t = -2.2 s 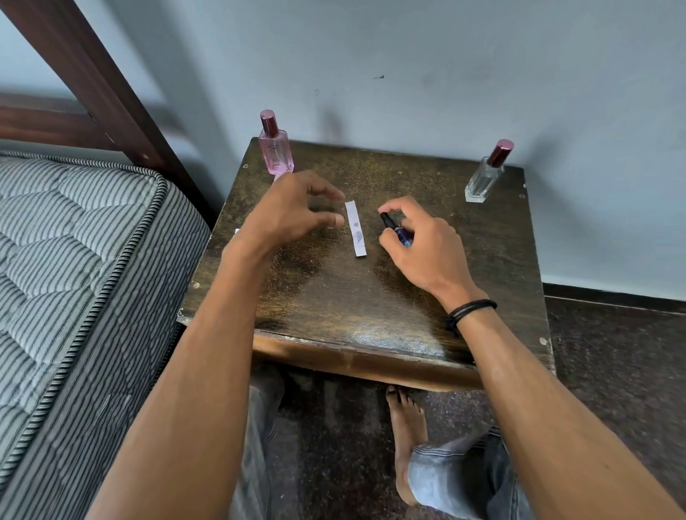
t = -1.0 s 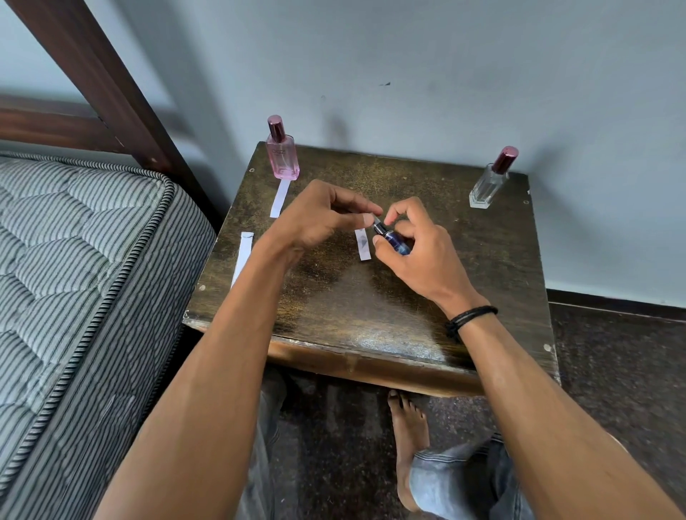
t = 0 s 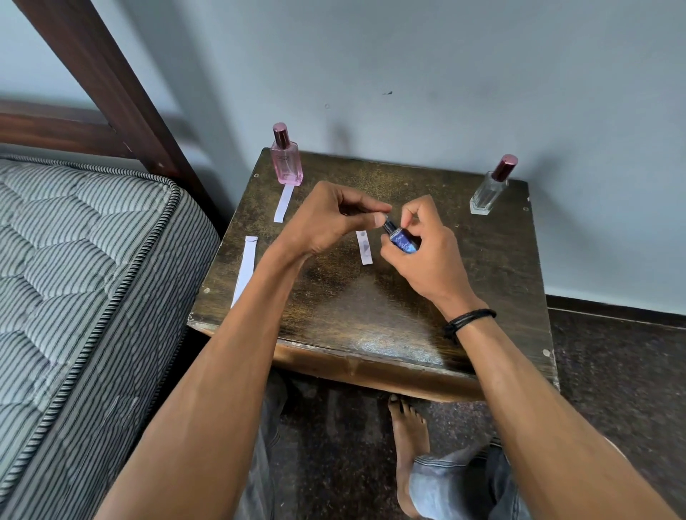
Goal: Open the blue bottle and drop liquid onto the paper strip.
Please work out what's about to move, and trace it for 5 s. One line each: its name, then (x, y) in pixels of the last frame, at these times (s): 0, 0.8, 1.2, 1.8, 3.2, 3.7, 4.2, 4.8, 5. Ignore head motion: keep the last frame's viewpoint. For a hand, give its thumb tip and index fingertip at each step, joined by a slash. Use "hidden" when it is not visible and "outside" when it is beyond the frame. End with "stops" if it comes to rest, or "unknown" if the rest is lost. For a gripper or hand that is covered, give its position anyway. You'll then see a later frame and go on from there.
small blue spray bottle: (401, 238) (318, 222) (314, 230) stops
paper strip with wet spots: (364, 247) (364, 247) (357, 236) (356, 236) (385, 203) (384, 207) (377, 205) stops
left hand: (382, 221)/(385, 207) (316, 200)/(323, 184) (311, 216)/(323, 202) (313, 216)/(321, 202) (389, 248)/(385, 252) (386, 253)/(376, 253) (376, 244)/(366, 250) (383, 241)/(364, 247) (383, 241)/(365, 245)
right hand: (384, 239)/(406, 225) (380, 220)/(376, 220) (361, 208)/(359, 204) (361, 208)/(362, 209) (396, 188)/(393, 190) (389, 190)/(387, 192) stops

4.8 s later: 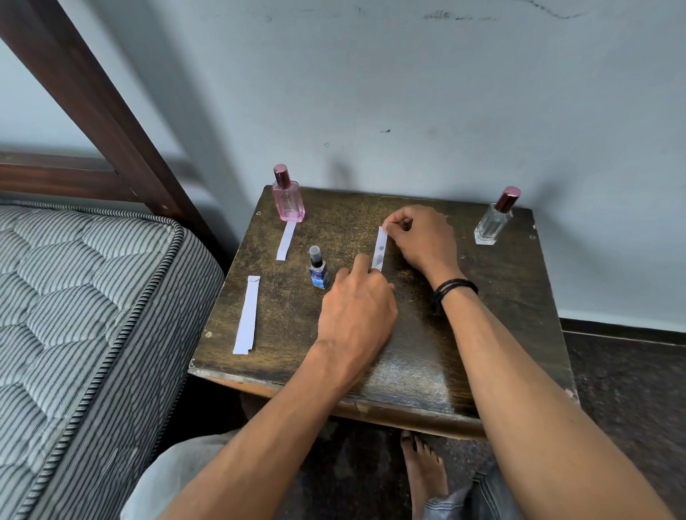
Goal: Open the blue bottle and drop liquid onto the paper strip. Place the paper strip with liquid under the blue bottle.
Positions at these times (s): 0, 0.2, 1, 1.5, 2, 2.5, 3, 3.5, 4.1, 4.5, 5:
small blue spray bottle: (317, 269) (317, 269) (317, 269) (317, 269) (327, 259) (373, 219) (387, 207) stops
left hand: (388, 278)/(369, 283) (388, 278)/(370, 282) (353, 220)/(355, 212) (296, 269)/(311, 255) (318, 274)/(321, 260) (347, 245)/(362, 221) (359, 240)/(379, 211) (360, 249)/(382, 214) (357, 249)/(369, 217) (319, 252)/(333, 229) (231, 282)/(242, 261)
right hand: (389, 222)/(385, 226) (391, 222)/(387, 225) (389, 212)/(381, 219) (320, 290)/(329, 262) (327, 272)/(332, 259) (372, 230)/(376, 220) (387, 218)/(390, 207) (388, 220)/(389, 209) (387, 237)/(396, 209) (418, 242)/(415, 226) (315, 303)/(308, 298)

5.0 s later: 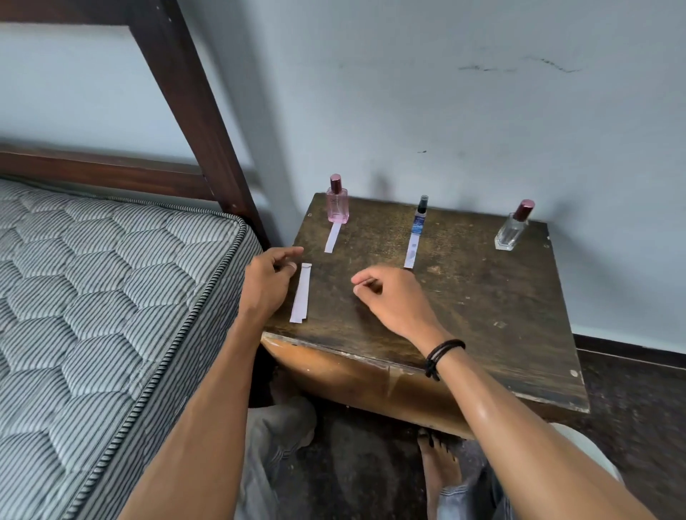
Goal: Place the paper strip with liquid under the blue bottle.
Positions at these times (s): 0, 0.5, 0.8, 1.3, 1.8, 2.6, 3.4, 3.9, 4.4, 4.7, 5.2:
bunch of white paper strips: (301, 293) (296, 292) (295, 292) (305, 293) (308, 294) (324, 287) (329, 290) (327, 293) stops
plain white paper strip: hidden hidden hidden hidden (321, 286) (326, 270) (334, 257) (335, 257) (337, 259) (339, 259) (324, 273)
left hand: (290, 265)/(300, 249) (293, 277)/(304, 257) (299, 280)/(307, 259) (302, 278)/(309, 261) (302, 279)/(309, 258) (304, 273)/(310, 265) (311, 272)/(310, 262) (312, 274)/(312, 268) stops
right hand: (359, 285)/(353, 281) (296, 310)/(300, 287) (295, 309)/(298, 292) (312, 287)/(309, 278) (322, 289)/(319, 276) (328, 281)/(326, 266) (340, 255)/(337, 258) (347, 253)/(341, 257) (352, 256)/(345, 255) (354, 256)/(348, 257) (317, 282)/(324, 255)

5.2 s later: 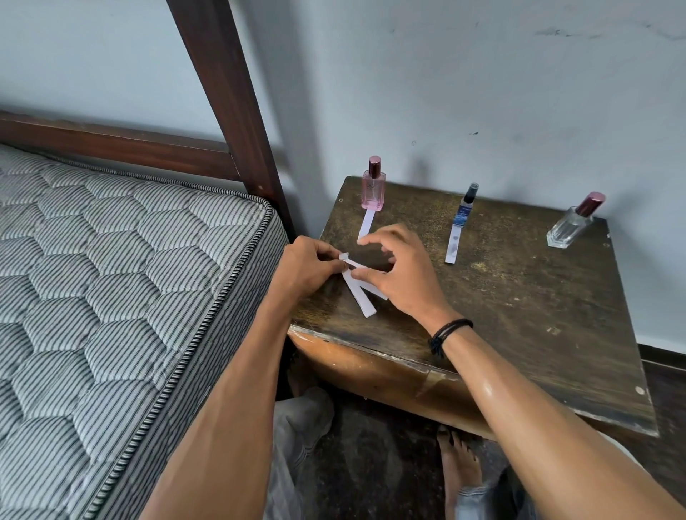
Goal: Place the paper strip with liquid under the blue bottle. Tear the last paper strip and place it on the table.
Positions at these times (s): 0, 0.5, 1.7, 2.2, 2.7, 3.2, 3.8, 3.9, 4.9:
plain white paper strip: (359, 265) hidden (397, 248) (482, 271) (540, 275) (513, 292) (519, 309) stops
left hand: (345, 264)/(345, 260) (351, 263)/(347, 265) (340, 259)/(334, 244) (451, 268)/(459, 258) (476, 263)/(480, 258) (480, 286)/(485, 285) (497, 289)/(484, 285) (497, 291)/(484, 285) (484, 257)/(480, 261)
right hand: (351, 274)/(359, 245) (359, 259)/(357, 257) (399, 252)/(398, 245) (462, 275)/(459, 266) (509, 275)/(506, 271) (504, 298)/(495, 296) (555, 289)/(547, 306) (573, 275)/(559, 288) (564, 228)/(603, 214)

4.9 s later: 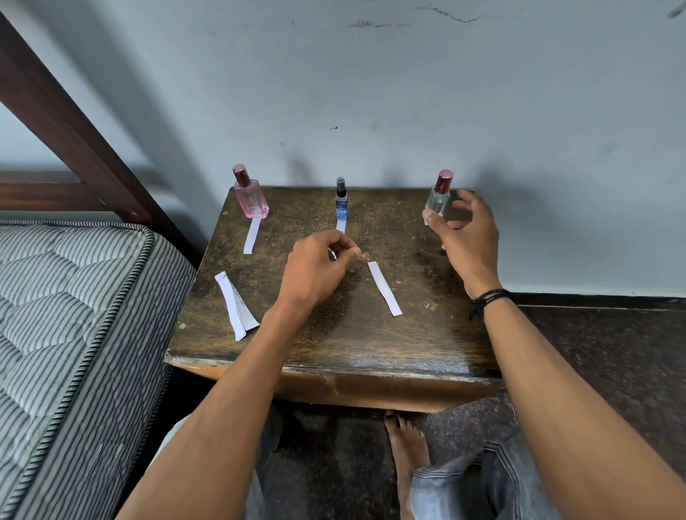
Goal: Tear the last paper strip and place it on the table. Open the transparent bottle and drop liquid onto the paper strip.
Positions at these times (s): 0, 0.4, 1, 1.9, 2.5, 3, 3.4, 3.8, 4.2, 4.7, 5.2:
plain white paper strip: (385, 288) (385, 288) (385, 288) (385, 288) (385, 288) (385, 288) (385, 288) (388, 289) (386, 292) (375, 278) (372, 276)
clear glass perfume bottle: (436, 205) (436, 205) (413, 214) (377, 263) (414, 270) (417, 254) (420, 255) (415, 260) (411, 275) (405, 282) (403, 286)
metallic pink bottle cap: (444, 181) (443, 182) (416, 185) (328, 229) (338, 277) hidden hidden hidden hidden hidden hidden
left hand: (358, 248)/(355, 253) (359, 251)/(357, 254) (361, 234)/(360, 235) (328, 233)/(321, 217) (344, 286)/(344, 270) (365, 267)/(363, 248) (377, 271)/(368, 249) (385, 273)/(371, 256) (375, 265)/(372, 264) (367, 261)/(365, 257) (363, 260)/(363, 256)
right hand: (424, 208)/(459, 188) (428, 205)/(446, 190) (407, 217)/(414, 203) (375, 279)/(368, 243) (399, 271)/(410, 235) (401, 266)/(409, 227) (400, 259)/(405, 224) (400, 264)/(397, 235) (397, 279)/(391, 250) (389, 289)/(382, 264) (386, 287)/(378, 269)

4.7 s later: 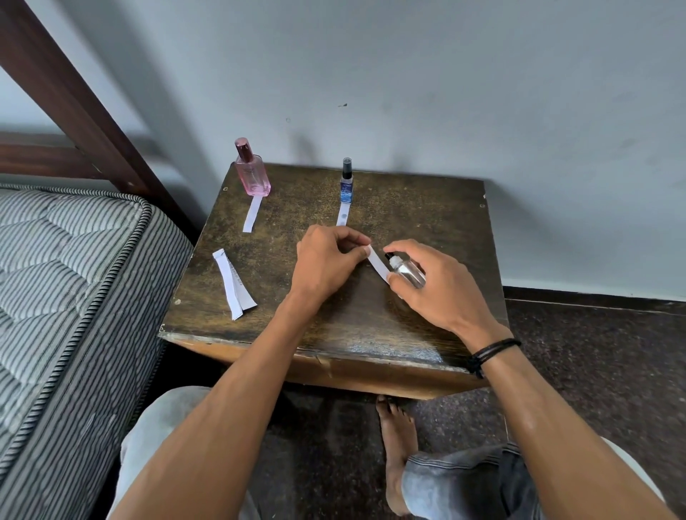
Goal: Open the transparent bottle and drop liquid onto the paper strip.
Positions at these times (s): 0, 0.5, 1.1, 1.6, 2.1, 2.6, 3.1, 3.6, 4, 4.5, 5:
clear glass perfume bottle: (407, 270) (405, 275) (403, 275) (409, 276) (407, 278) (408, 280) (416, 275) (410, 280) (410, 280) (408, 281) (425, 283)
right hand: (391, 276)/(385, 250) (388, 274)/(381, 255) (388, 276)/(381, 259) (394, 277)/(385, 259) (392, 279)/(384, 259) (390, 283)/(382, 263) (401, 277)/(392, 256) (394, 283)/(387, 264) (393, 283)/(388, 267) (392, 286)/(382, 265) (406, 288)/(395, 268)

